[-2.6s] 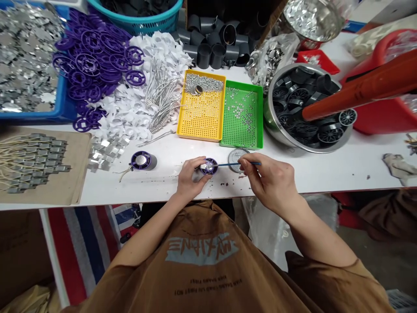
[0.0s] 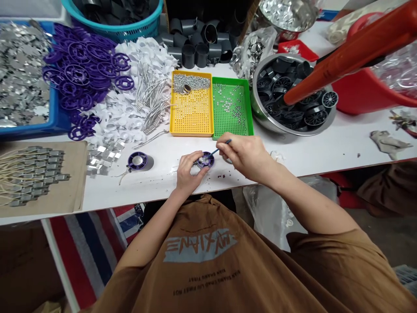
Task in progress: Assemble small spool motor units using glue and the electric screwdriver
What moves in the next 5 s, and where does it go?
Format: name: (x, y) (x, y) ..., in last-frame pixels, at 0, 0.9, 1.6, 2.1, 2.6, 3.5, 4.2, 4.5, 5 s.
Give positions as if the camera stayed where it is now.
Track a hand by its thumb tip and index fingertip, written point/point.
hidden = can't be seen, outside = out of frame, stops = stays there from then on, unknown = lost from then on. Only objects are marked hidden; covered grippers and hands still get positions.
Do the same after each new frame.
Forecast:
thin blue glue brush: (220, 148) (234, 155) (215, 152) (215, 150) (258, 141) (256, 162) stops
right hand: (219, 145)/(218, 150) (240, 153)/(234, 159) (214, 155)/(215, 161) (212, 151)/(215, 156) (269, 136)/(258, 140) (200, 157)/(205, 145) (206, 159)/(211, 154) (208, 161)/(205, 158) (207, 162)/(205, 161)

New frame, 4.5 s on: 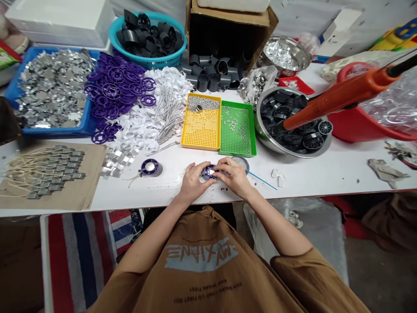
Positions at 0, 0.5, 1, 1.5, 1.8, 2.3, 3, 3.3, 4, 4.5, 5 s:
thin blue glue brush: (257, 177) (257, 177) (257, 177) (257, 177) (264, 177) (273, 184) (272, 185) (270, 186) (265, 177) (241, 171) (242, 171)
left hand: (215, 179)/(211, 164) (215, 179)/(210, 164) (216, 179)/(211, 163) (216, 178)/(211, 163) (249, 206)/(247, 195) (252, 202)/(252, 188) (254, 199)/(254, 185) (253, 198)/(254, 185) (217, 175)/(212, 165) stops
right hand: (213, 172)/(210, 170) (212, 173)/(210, 172) (215, 181)/(210, 171) (259, 189)/(256, 184) (274, 180)/(270, 173) (275, 187)/(274, 181) (275, 187)/(272, 182) (274, 187)/(269, 183) (274, 173)/(264, 174) (248, 167)/(240, 169) (246, 169)/(240, 171)

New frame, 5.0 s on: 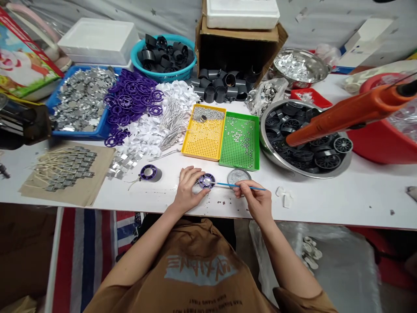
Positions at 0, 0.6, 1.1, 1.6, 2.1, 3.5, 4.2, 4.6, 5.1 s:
thin blue glue brush: (238, 186) (238, 184) (239, 188) (240, 189) (241, 193) (232, 207) (235, 204) (236, 203) (236, 207)
right hand: (242, 185)/(236, 185) (240, 182)/(236, 184) (243, 188)/(237, 188) (245, 188)/(240, 187) (249, 191)/(242, 191) (237, 214)/(232, 208) (238, 207)/(234, 201) (240, 207)/(236, 202) (237, 208)/(230, 206)

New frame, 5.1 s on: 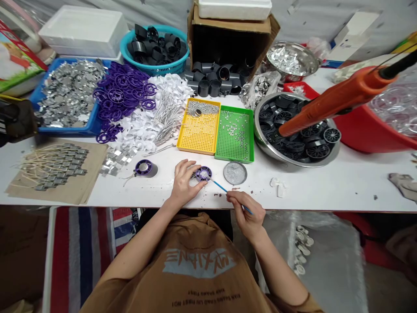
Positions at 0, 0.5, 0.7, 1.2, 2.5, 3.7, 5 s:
thin blue glue brush: (231, 197) (232, 194) (230, 193) (237, 189) (232, 196) (232, 193) (257, 181)
right hand: (233, 198)/(226, 195) (233, 197)/(227, 192) (232, 195)/(225, 192) (240, 194)/(235, 189) (234, 201)/(227, 197) (234, 196)/(226, 194) (265, 185)/(254, 187)

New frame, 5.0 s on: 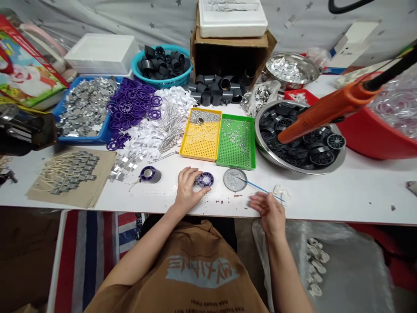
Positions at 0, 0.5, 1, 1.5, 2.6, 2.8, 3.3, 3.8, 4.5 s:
purple-capped spool motor unit: (205, 180) (206, 181) (206, 181) (206, 181) (206, 181) (206, 181) (209, 181) (166, 206) (91, 251)
purple-capped spool motor unit: (150, 175) (150, 175) (150, 175) (150, 175) (150, 175) (150, 175) (150, 175) (150, 175) (94, 225)
shiny round metal disc: (201, 120) (201, 120) (202, 146) (205, 179) (208, 179) (208, 178) hidden hidden hidden
left hand: (210, 187)/(203, 173) (201, 136)/(203, 133) (205, 119)/(204, 118) (205, 183)/(205, 175) (201, 195)/(210, 181) (202, 195)/(211, 181) (217, 194)/(216, 179) (172, 205)/(173, 201) (83, 237)/(89, 218)
right hand: (268, 193)/(257, 195) (254, 197)/(250, 194) (255, 201)/(252, 198) (233, 204)/(231, 200) (233, 205)/(230, 202) (233, 205)/(230, 201) (233, 206)/(231, 203) (231, 207)/(232, 201) (158, 211)/(159, 201)

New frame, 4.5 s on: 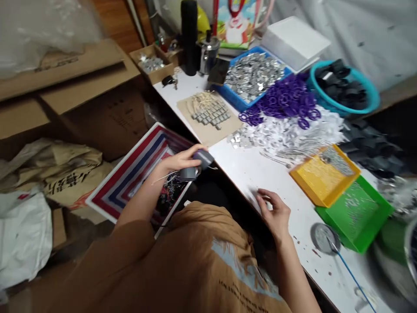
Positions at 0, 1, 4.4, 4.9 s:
black cylindrical plastic housing: hidden hidden (258, 161) (268, 160)
black spoked plastic housing: hidden hidden (337, 76) (309, 166)
right hand: (258, 198)/(259, 190) (234, 190)/(234, 172) (331, 71)/(333, 70) (309, 161)/(308, 156)

